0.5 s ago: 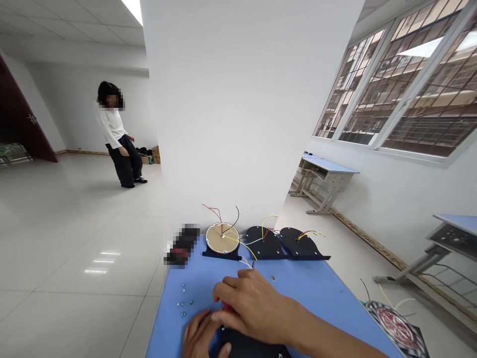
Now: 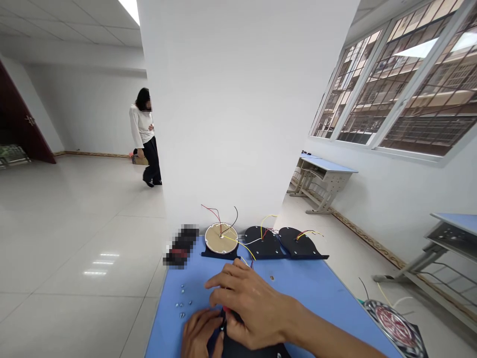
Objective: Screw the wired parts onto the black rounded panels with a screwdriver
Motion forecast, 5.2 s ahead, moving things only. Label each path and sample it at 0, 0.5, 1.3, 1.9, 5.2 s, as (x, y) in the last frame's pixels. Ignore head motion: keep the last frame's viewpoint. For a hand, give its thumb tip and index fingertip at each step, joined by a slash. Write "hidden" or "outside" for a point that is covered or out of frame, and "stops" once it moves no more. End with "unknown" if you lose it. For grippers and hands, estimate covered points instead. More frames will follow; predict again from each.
red-handled screwdriver: (227, 313) (241, 307) (265, 297) (270, 332) (253, 342)
black rounded panel with wires: (252, 344) (252, 344) (252, 344) (252, 344) (246, 331)
left hand: (222, 330)/(224, 320) (221, 327)/(224, 323) (216, 324)/(223, 330) (220, 319)/(221, 330) outside/(247, 354)
right hand: (225, 313)/(213, 305) (225, 303)/(215, 296) (259, 297)/(249, 302) (267, 330)/(257, 337) (238, 336)/(238, 330)

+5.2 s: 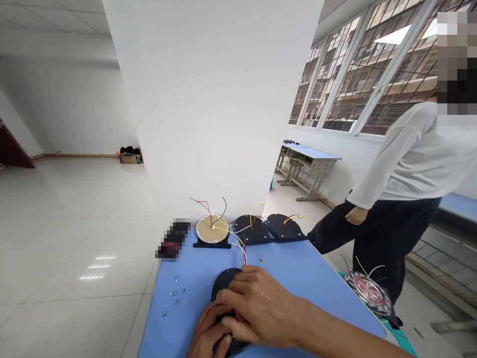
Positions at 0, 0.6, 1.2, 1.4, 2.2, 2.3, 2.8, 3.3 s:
red-handled screwdriver: (238, 316) (259, 303) (278, 291) (280, 293) hidden hidden hidden (276, 311)
black rounded panel with wires: (233, 308) (232, 309) (240, 309) (240, 309) (239, 302) stops
left hand: (231, 336)/(237, 329) (234, 330)/(235, 329) (175, 307)/(173, 303) (199, 310)/(199, 303) (253, 355)/(262, 312) (255, 354)/(263, 311) (258, 322)/(267, 315) (259, 319)/(269, 318)
right hand: (224, 312)/(225, 308) (236, 318)/(224, 320) (285, 289)/(280, 296) (285, 293)/(279, 299) (291, 323)/(275, 336) (289, 326)/(275, 333) (276, 302)/(271, 306) (282, 312)/(266, 307)

